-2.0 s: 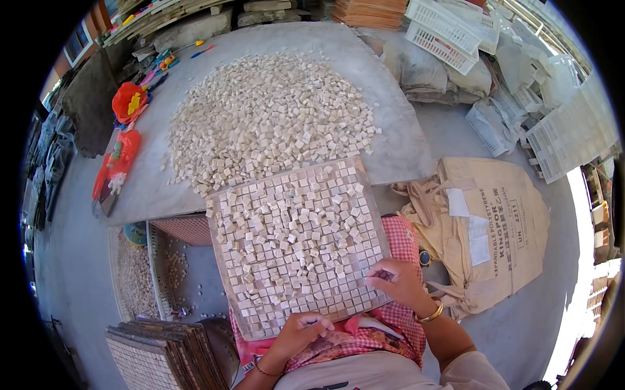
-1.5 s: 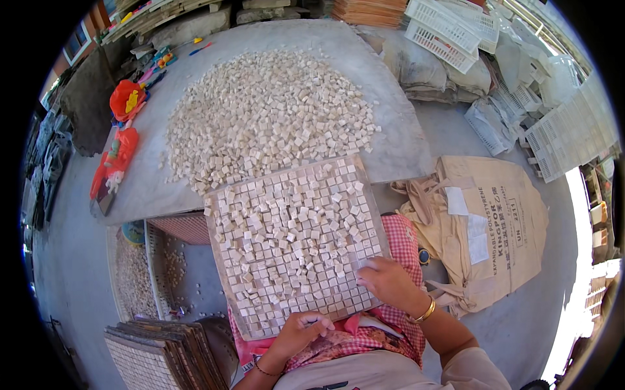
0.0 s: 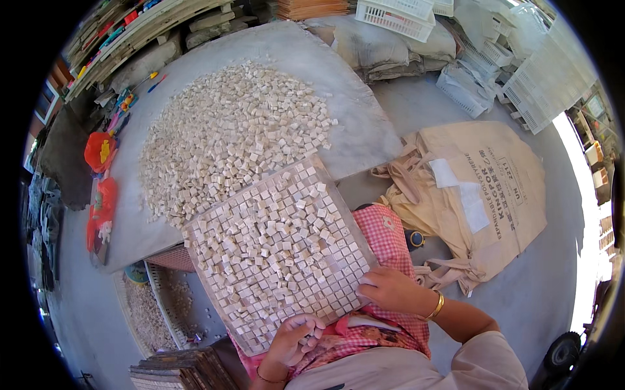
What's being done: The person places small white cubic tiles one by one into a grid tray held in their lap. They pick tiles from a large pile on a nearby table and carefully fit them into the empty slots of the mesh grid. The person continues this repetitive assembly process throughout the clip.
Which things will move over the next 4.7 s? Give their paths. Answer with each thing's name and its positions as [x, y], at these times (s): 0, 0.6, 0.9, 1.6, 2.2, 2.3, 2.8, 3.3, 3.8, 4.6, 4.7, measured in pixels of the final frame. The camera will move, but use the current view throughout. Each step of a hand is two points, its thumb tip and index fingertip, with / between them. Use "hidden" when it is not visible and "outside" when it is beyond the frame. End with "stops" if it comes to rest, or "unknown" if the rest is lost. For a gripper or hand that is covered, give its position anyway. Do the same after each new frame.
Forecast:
handful of small stone tiles: [307, 340] [303, 331] hidden hidden [305, 309] [307, 311] [310, 312] [298, 310] [310, 317] [313, 315] [305, 318]
small white cubic tile: hidden hidden [334, 268] [345, 267] [359, 278] [360, 278] [343, 266] hidden hidden hidden hidden
left hand: [309, 321]/[320, 324] [304, 310]/[313, 322] [303, 292]/[310, 293] [321, 279]/[320, 275] [308, 284]/[318, 290] [309, 286]/[319, 294] [313, 289]/[323, 297] [298, 291]/[309, 294] [312, 298]/[324, 300] [307, 294]/[319, 291] [303, 295]/[315, 294]
right hand: [367, 295]/[368, 291] [332, 285]/[329, 278] [339, 264]/[339, 263] [337, 278]/[333, 269] [362, 273]/[355, 273] [363, 272]/[358, 272] [347, 265]/[345, 260] [350, 259]/[346, 254] [338, 245]/[337, 232] [335, 283]/[324, 275] [340, 274]/[331, 266]

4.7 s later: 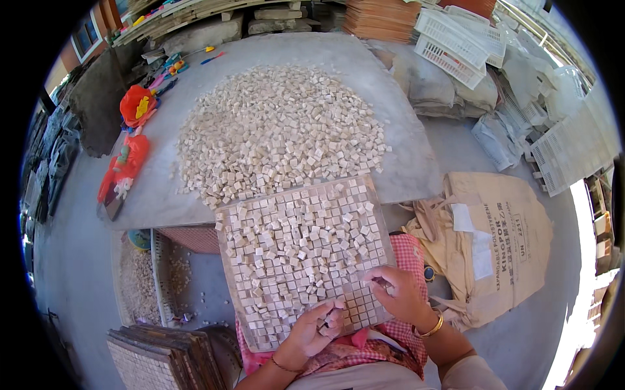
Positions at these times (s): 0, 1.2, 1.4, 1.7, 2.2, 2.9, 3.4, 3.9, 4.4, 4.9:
handful of small stone tiles: [324, 325] [326, 324] [338, 322] [330, 328] [327, 327] [324, 325] [325, 325] [311, 321] [302, 322] [314, 324]
left hand: [328, 303]/[339, 304] [326, 303]/[340, 303] [338, 304]/[354, 303] [335, 306]/[341, 316] [332, 305]/[340, 315] [329, 304]/[336, 313] [329, 304]/[335, 312] [311, 301]/[321, 308] [301, 302]/[313, 304] [310, 303]/[328, 300]
right hand: [370, 290]/[364, 281] [366, 272]/[365, 264] [361, 294]/[362, 285] [355, 275]/[360, 259] [371, 268]/[372, 262] [354, 284]/[353, 272] [365, 268]/[367, 264] [370, 264]/[370, 259] [361, 278]/[356, 269] [358, 274]/[357, 269]

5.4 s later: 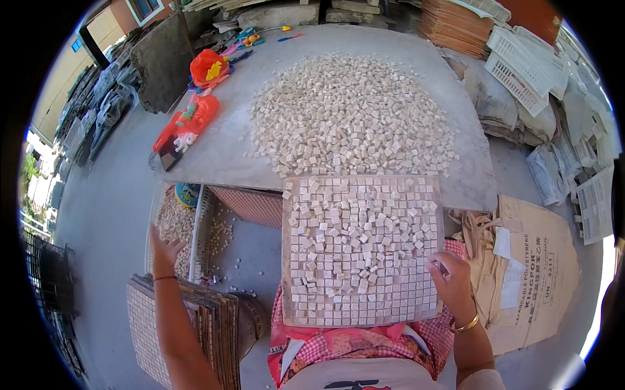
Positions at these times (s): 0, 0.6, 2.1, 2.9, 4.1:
left hand: [178, 234]/[163, 219] [363, 307]/[366, 302] [407, 265]/[410, 260] [393, 260]/[396, 256] [402, 256]/[403, 247]
right hand: [429, 268]/[432, 261] [393, 306]/[390, 298] [417, 262]/[422, 255] [418, 266]/[422, 256] [418, 254]/[421, 248]

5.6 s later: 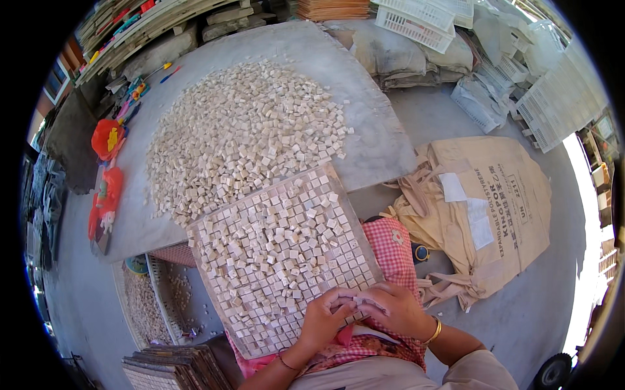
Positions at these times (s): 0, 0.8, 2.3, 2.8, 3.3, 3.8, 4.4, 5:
left hand: [350, 303]/[354, 295] [347, 300]/[346, 297] [307, 273]/[301, 263] [317, 269]/[313, 259] [297, 277]/[298, 271] [317, 277]/[318, 270] [324, 274]/[320, 267] [289, 274]/[301, 262]
right hand: [364, 309]/[363, 297] [367, 309]/[364, 298] [329, 263]/[332, 257] [344, 262]/[345, 261] [330, 273]/[326, 264] [331, 268]/[329, 262] [338, 262]/[336, 257] [328, 272]/[325, 262]

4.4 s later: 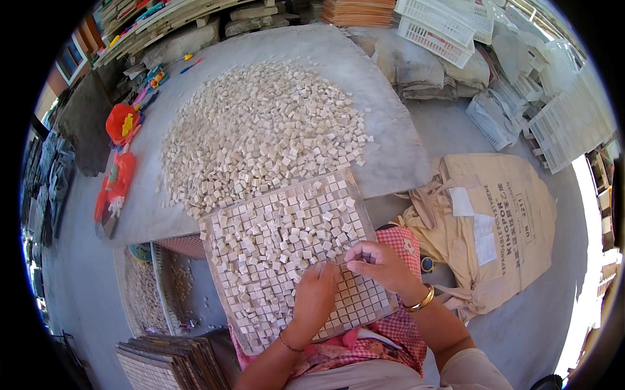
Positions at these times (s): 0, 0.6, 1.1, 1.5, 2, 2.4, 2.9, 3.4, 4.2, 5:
handful of small stone tiles: hidden [308, 281] [303, 281] [299, 281] [293, 281] hidden hidden hidden hidden [289, 304]
left hand: [333, 277]/[330, 270] [301, 274]/[313, 263] [299, 279]/[307, 271] [319, 284]/[325, 273] [307, 283]/[307, 277] [325, 288]/[322, 283] [319, 285]/[319, 280] [295, 278]/[305, 284] [292, 282]/[301, 288] [287, 287]/[298, 294]
right hand: [349, 266]/[348, 260] [338, 276]/[336, 266] [338, 277]/[335, 267] [358, 269]/[356, 262] [334, 286]/[333, 275] [349, 287]/[347, 279] [330, 286]/[328, 279] [335, 280]/[337, 276] [334, 287]/[332, 284] [333, 301]/[329, 292]

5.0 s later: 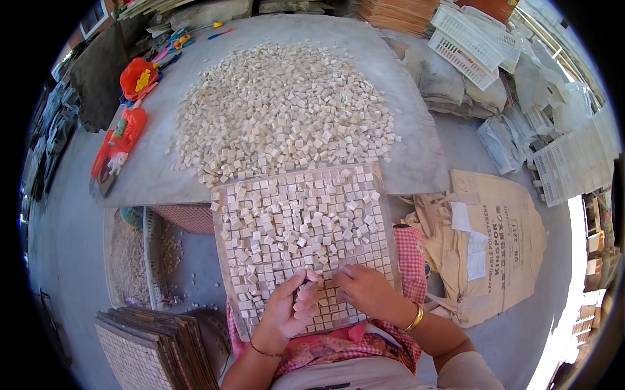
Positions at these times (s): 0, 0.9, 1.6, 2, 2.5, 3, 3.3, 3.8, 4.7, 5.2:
handful of small stone tiles: [301, 291] [326, 317] [308, 304] [308, 306] [311, 304] [337, 309] [341, 328] [343, 325] [348, 324] [340, 315]
left hand: [301, 272]/[312, 281] [330, 291]/[340, 304] [308, 283]/[320, 294] [310, 284]/[321, 296] [312, 284]/[323, 295] [334, 288]/[349, 296] [350, 303]/[358, 318] [350, 304]/[359, 316] [351, 307]/[361, 313] [341, 295]/[356, 302]
right hand: [342, 292]/[340, 282] [345, 262]/[345, 256] [349, 281]/[351, 274] [353, 281]/[352, 270] [348, 277]/[347, 267] [349, 288]/[347, 275] [338, 254]/[340, 242] [362, 255]/[361, 252] [345, 261]/[344, 250] [361, 276]/[359, 269]

